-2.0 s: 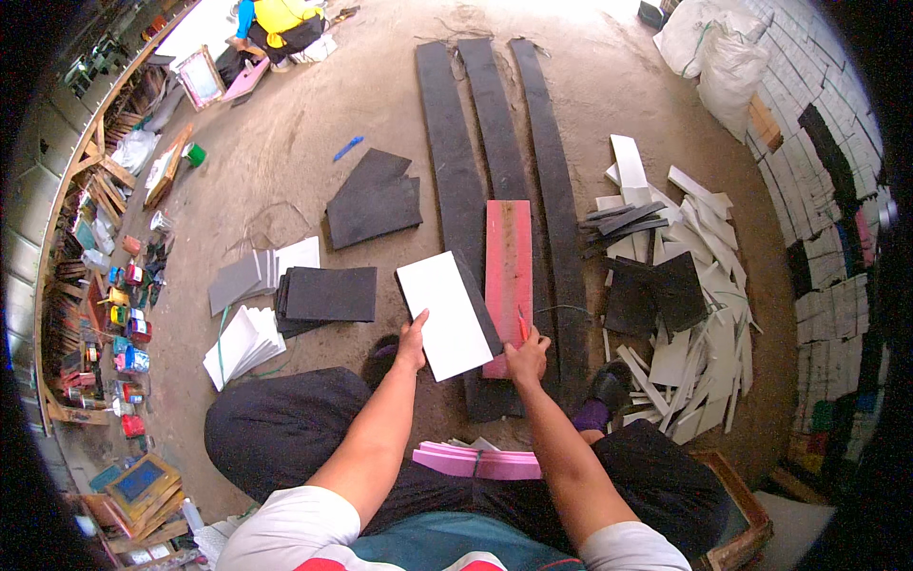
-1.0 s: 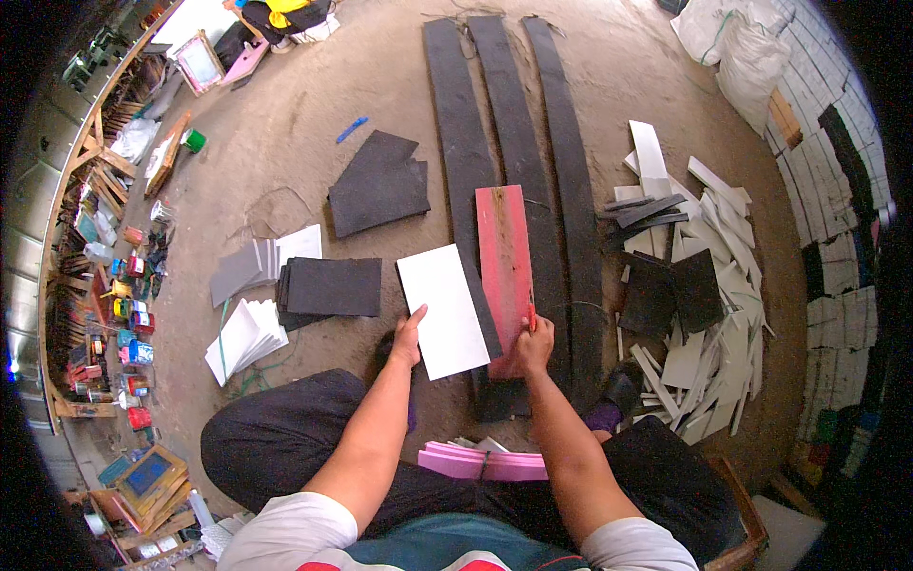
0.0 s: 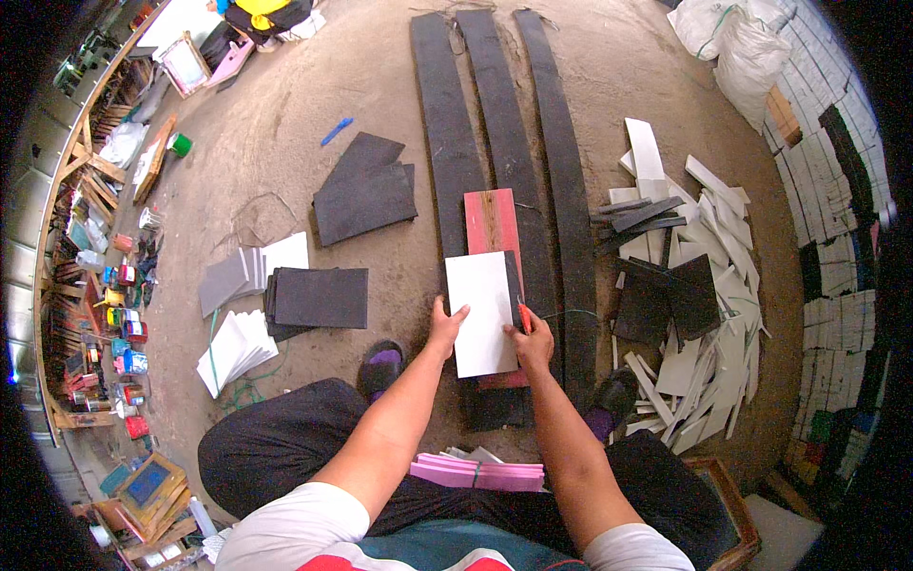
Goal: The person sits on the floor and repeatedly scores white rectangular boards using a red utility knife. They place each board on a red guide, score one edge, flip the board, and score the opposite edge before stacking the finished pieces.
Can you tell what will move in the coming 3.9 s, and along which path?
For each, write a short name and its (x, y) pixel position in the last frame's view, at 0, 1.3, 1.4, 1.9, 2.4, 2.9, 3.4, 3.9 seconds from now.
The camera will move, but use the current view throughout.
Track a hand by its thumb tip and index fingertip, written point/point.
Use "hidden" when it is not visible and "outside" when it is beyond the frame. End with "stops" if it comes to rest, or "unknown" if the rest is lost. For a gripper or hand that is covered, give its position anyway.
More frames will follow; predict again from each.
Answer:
left hand: (468, 306)/(447, 296) (477, 305)/(455, 285) (474, 306)/(452, 286) (477, 309)/(451, 285) (475, 308)/(461, 266) (476, 311)/(468, 270) (482, 322)/(493, 281) (481, 349)/(500, 283)
right hand: (505, 329)/(524, 310) (509, 332)/(520, 310) (506, 331)/(518, 310) (508, 339)/(517, 309) (507, 335)/(518, 310) (505, 331)/(537, 315) (502, 330)/(534, 315) (520, 331)/(545, 319)

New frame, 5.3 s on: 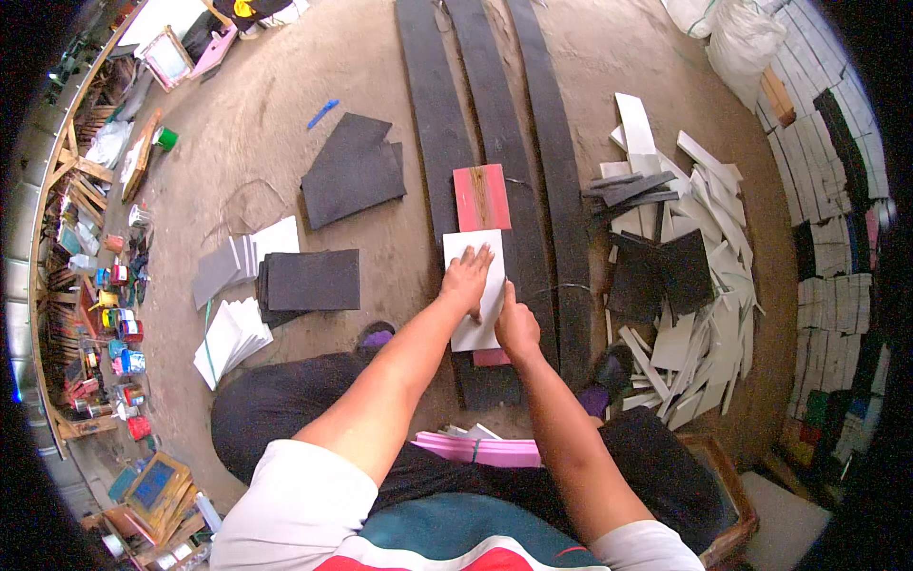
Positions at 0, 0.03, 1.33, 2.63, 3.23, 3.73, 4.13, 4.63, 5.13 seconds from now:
red utility knife: (506, 287) (506, 292) (513, 248) (517, 336) (519, 339) (509, 238) (503, 237) (508, 281) (508, 348)
right hand: (503, 309)/(512, 281) (501, 318)/(512, 288) (514, 280)/(515, 247) (504, 353)/(513, 321) (519, 372)/(525, 340) (510, 268)/(512, 236) (503, 260)/(508, 233) (506, 305)/(511, 278) (506, 373)/(513, 340)

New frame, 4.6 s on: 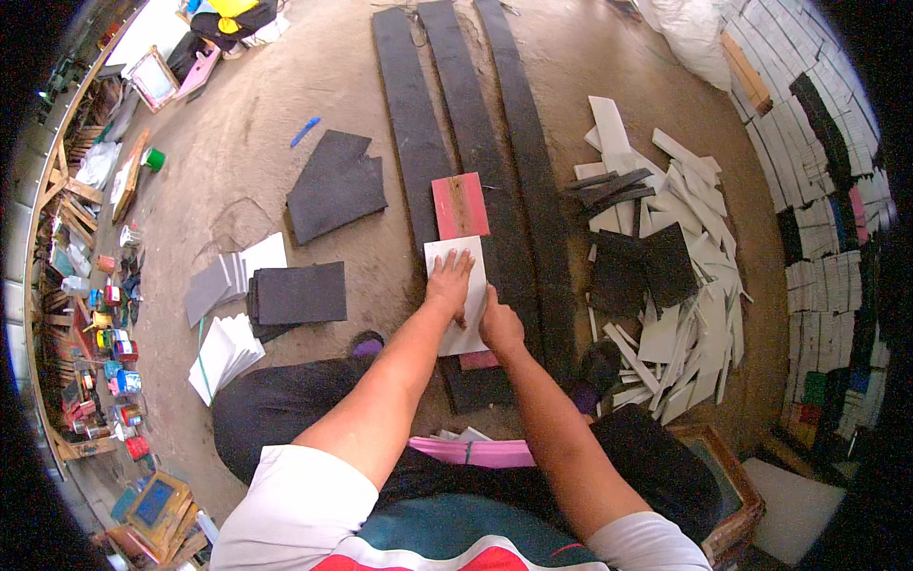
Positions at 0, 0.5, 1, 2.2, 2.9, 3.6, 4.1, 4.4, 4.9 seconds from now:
white rectangular board: (456, 295) (454, 294) (458, 294) (457, 297) (457, 294) (458, 293) (461, 293) (467, 296) (439, 284)
red utility knife: (488, 290) (493, 355) (503, 311) (484, 268) (495, 356) (515, 325) (588, 299) (513, 301) (493, 291)
black foam sheet: hidden hidden hidden hidden hidden hidden hidden (432, 277) (379, 280)
narrow black foam offcut: hidden hidden hidden hidden (493, 293) (496, 293) (600, 264) hidden hidden
left hand: (456, 320)/(468, 256) (453, 325)/(466, 254) (451, 325)/(463, 257) (455, 317)/(469, 257) (453, 326)/(466, 254) (460, 324)/(424, 264) (463, 320)/(410, 281) (444, 293)/(445, 298) (397, 288)/(404, 293)
right hand: (487, 313)/(491, 287) (492, 380)/(497, 347) (501, 345)/(505, 308) (481, 285)/(488, 269) (493, 385)/(500, 351) (500, 339)/(516, 340) (570, 300)/(570, 307) (498, 310)/(505, 314) (469, 307)/(490, 303)

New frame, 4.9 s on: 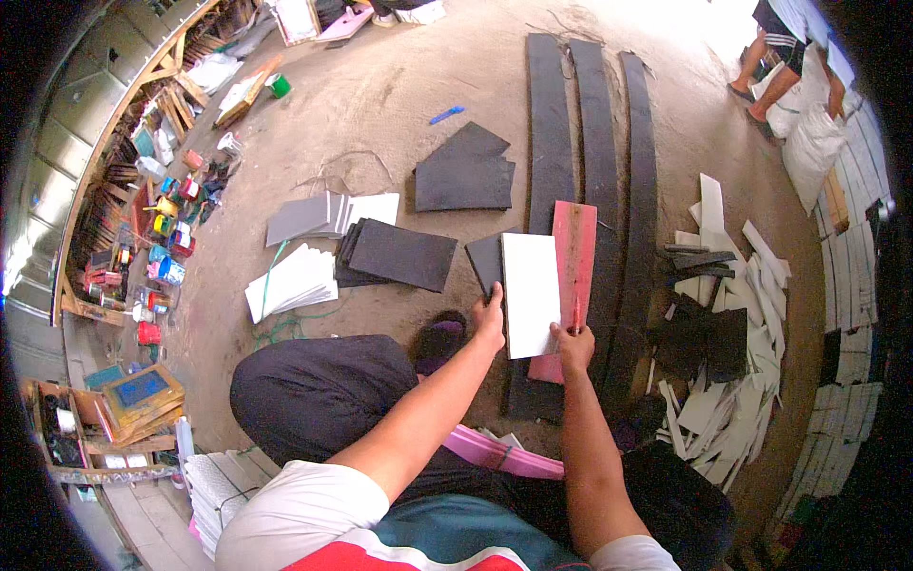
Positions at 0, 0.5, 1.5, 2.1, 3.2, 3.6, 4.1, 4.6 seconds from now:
white rectangular board: (531, 294) (534, 271) (521, 267) (583, 260) (656, 282) (595, 298) (568, 311) (550, 322)
red utility knife: (576, 317) (580, 312) (562, 309) (611, 312) (648, 341) (620, 338) (593, 348) (571, 356)
black foam sheet: (488, 267) (438, 260) (394, 256) stops
black foam sheet: (464, 184) (464, 184) (464, 184) (502, 192) (589, 319) (547, 316) (536, 306) (577, 319)
left hand: (499, 281)/(500, 289) (428, 264)/(428, 271) (451, 204)/(455, 217) (485, 213)/(483, 222) (550, 344)/(557, 331) (526, 305)/(550, 314) (534, 306)/(538, 313) (518, 312)/(522, 314)
right hand: (552, 323)/(569, 327) (563, 312)/(565, 319) (550, 311)/(553, 319) (591, 311)/(592, 319) (630, 343)/(634, 342) (602, 348)/(608, 341) (580, 362)/(591, 348) (557, 368)/(570, 350)

